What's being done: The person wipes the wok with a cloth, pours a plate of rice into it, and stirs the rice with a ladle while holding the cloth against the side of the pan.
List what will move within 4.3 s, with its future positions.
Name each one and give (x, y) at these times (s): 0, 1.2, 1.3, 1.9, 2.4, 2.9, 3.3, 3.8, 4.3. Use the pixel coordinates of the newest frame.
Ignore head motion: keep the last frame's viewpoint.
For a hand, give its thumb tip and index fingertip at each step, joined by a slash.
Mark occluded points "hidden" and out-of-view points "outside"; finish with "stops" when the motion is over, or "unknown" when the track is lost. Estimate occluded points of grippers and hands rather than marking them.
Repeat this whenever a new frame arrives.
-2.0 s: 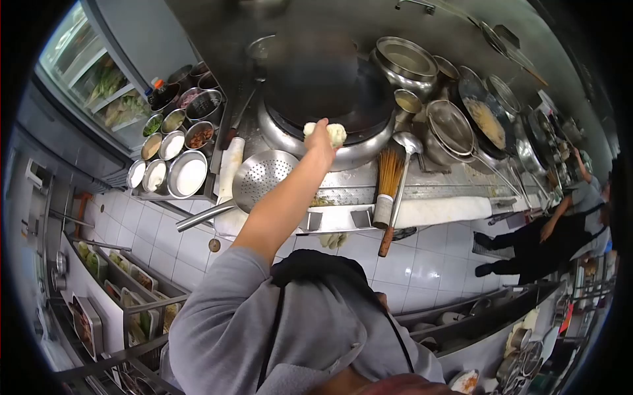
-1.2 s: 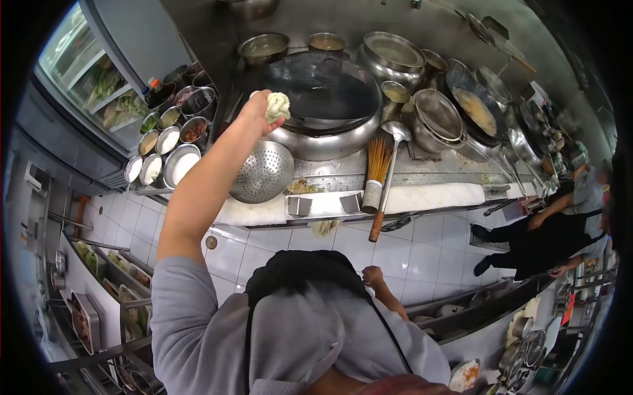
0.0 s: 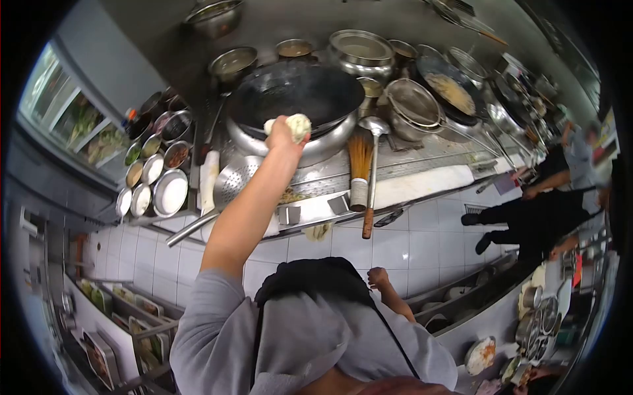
pale yellow cloth: (293, 125) (310, 235) (309, 236) (298, 243) (296, 206) (291, 130) (294, 134) (266, 122) (257, 127)
black wok: (296, 96) (291, 96) (291, 96) (291, 96) (291, 96) (291, 96) (286, 93) (293, 95) (274, 96)
left hand: (282, 117)/(291, 117) (305, 214)/(319, 221) (303, 214)/(319, 223) (296, 231)/(304, 229) (290, 195)/(298, 194) (276, 119)/(289, 125) (288, 125)/(289, 128) (259, 112)/(270, 112) (253, 115)/(255, 119)
right hand: (367, 274)/(368, 275) (360, 257)/(364, 256) (357, 244)/(364, 235) (357, 233)/(358, 218) (355, 236)/(356, 223) (358, 253)/(363, 247) (371, 289)/(371, 286) (359, 255)/(361, 252) (369, 276)/(367, 271)

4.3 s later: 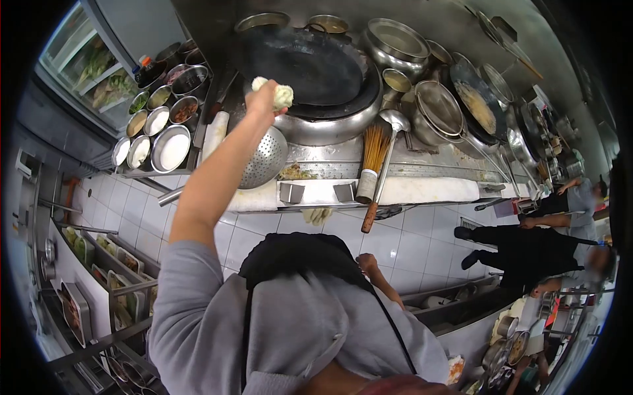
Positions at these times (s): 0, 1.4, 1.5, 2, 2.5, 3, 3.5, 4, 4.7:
pale yellow cloth: (278, 95) (294, 98) (297, 103) (310, 107) (288, 212) (229, 251) (209, 248) (220, 255) (246, 235)
black wok: (302, 67) (306, 66) (306, 66) (315, 68) stops
left hand: (277, 82)/(278, 86) (292, 88)/(290, 91) (296, 94)/(295, 96) (309, 97)/(309, 100) (283, 195)/(298, 199) (217, 237)/(227, 234) (195, 252)/(198, 239) (214, 248)/(217, 237) (212, 224)/(220, 226)
right hand: (356, 268)/(356, 263) (360, 267)/(358, 263) (359, 270)/(360, 267) (356, 264)/(357, 268) (329, 250)/(330, 253) (226, 252)/(225, 237) (224, 243)/(228, 227) (220, 246)/(226, 237) (281, 231)/(288, 230)

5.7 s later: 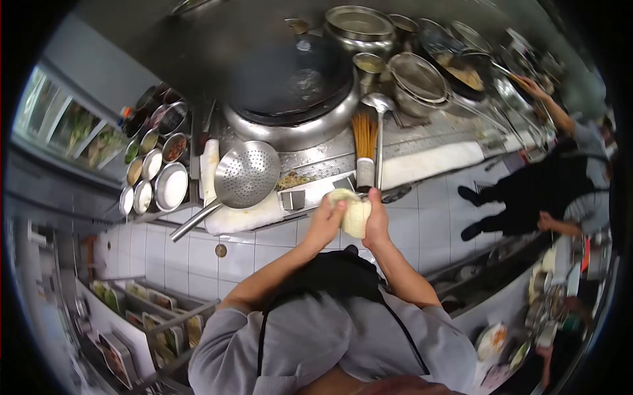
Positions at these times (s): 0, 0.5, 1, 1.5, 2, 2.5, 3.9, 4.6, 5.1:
pale yellow cloth: (353, 213) (311, 165) (283, 116) (284, 115) (241, 110) (277, 118) (262, 285) (260, 292) (249, 304)
left hand: (346, 207)/(339, 190) (318, 154)/(318, 159) (272, 102)/(288, 107) (282, 105)/(286, 106) (241, 97)/(247, 102) (277, 108)/(278, 110) (269, 289)/(263, 284) (265, 294)/(256, 288) (256, 308)/(244, 305)
right hand: (377, 187)/(355, 197) (384, 167)/(376, 164) (394, 209)/(391, 211) (391, 256)/(390, 260) (395, 250)/(394, 251) (375, 237)/(375, 238) (367, 264)/(369, 266) (334, 266)/(337, 265) (334, 288)/(337, 285)

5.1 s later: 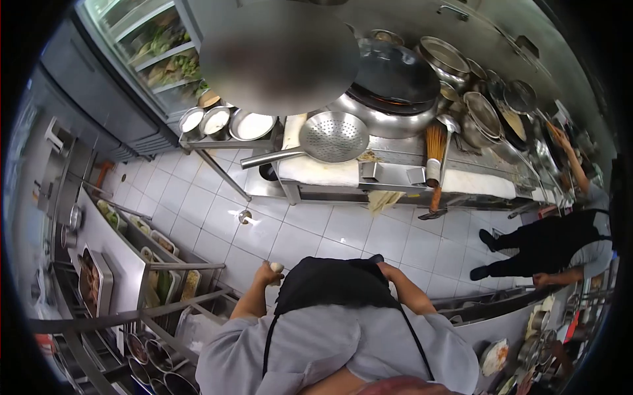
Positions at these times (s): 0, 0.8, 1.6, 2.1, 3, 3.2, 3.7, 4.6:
pale yellow cloth: (276, 269) (287, 261) (287, 262) (288, 258) (400, 151) (397, 109) (390, 102) (369, 80)
left hand: (283, 274)/(269, 268) (295, 266)/(284, 256) (294, 267)/(285, 259) (294, 265)/(284, 252) (406, 143)/(398, 144) (392, 92)/(397, 103) (391, 92)/(390, 95) (373, 70)/(372, 75)
right hand: (368, 274)/(369, 273) (371, 279)/(371, 278) (369, 275)/(371, 274) (375, 268)/(379, 268) (408, 216)/(411, 203) (411, 214)/(412, 204) (421, 238)/(424, 238) (428, 230)/(427, 230)

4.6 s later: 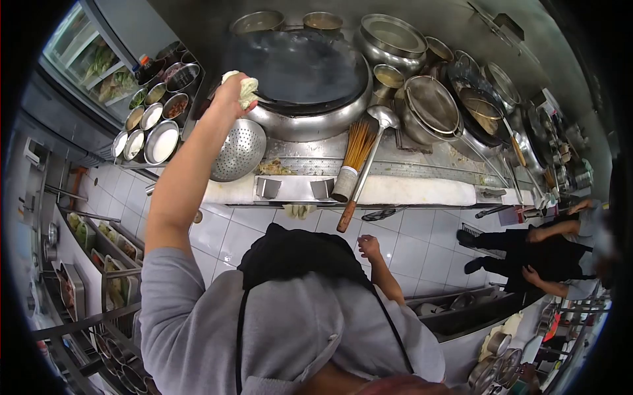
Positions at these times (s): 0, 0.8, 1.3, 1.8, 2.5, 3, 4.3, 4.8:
pale yellow cloth: (244, 89) (278, 104) (265, 90) (289, 102) (301, 106) (301, 103) (347, 69) (414, 55)
black wok: (297, 68) (310, 66) (300, 68) (297, 66) (304, 63) (301, 64) (355, 44) (411, 38)
steel ladle with wooden handle: (367, 164) (367, 164) (367, 164) (367, 164) (380, 162) (384, 153) (382, 77) (426, 67)
left hand: (248, 76)/(250, 81) (278, 92)/(283, 94) (264, 77)/(270, 79) (291, 93)/(288, 94) (301, 92)/(301, 95) (300, 86)/(306, 91) (349, 57)/(355, 60) (417, 43)/(423, 49)
right hand: (358, 239)/(360, 238) (360, 265)/(360, 268) (357, 263)/(357, 258) (362, 239)/(358, 244) (365, 204)/(367, 207) (358, 205)/(361, 205) (426, 128)/(415, 106) (459, 115)/(457, 112)

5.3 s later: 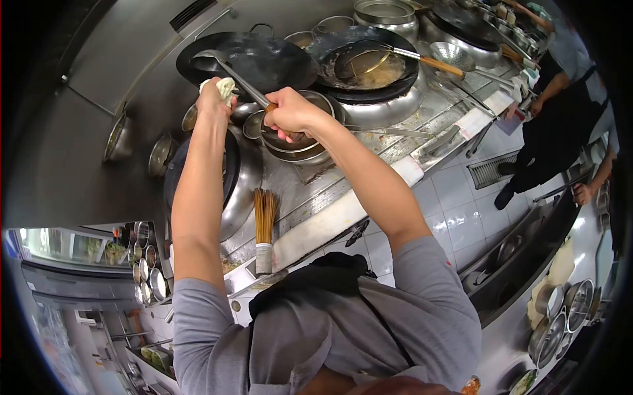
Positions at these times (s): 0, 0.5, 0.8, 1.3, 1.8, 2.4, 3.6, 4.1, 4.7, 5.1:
pale yellow cloth: (222, 90) (241, 62) (246, 61) (195, 135) (167, 232) (187, 235) (193, 220) (182, 233) (188, 232) (184, 258)
black wok: (247, 65) (259, 44) (260, 38) (229, 92) (184, 179) (185, 187) (187, 174) (187, 187) (181, 191) (182, 191)
steel ladle with wooden handle: (248, 89) (261, 61) (259, 57) (214, 115) (248, 199) (280, 228) stops
plate of rice: (472, 386) (472, 386) (472, 386) (472, 386) (472, 386) (472, 386) (455, 390) (377, 298) (193, 182) (180, 167)
left hand: (221, 78)/(224, 81) (243, 51)/(241, 57) (248, 52)/(244, 56) (188, 126)/(193, 126) (162, 224)/(164, 225) (180, 228)/(182, 227) (185, 212)/(190, 209) (176, 226)/(178, 225) (183, 225)/(185, 225) (177, 250)/(186, 247)
right hand: (269, 123)/(266, 119) (281, 100)/(280, 97) (279, 98)/(274, 91) (244, 158)/(238, 127) (262, 258)/(266, 230) (293, 274)/(296, 256) outside (359, 338)/(368, 334) (200, 182)/(201, 180) (183, 163)/(182, 161)

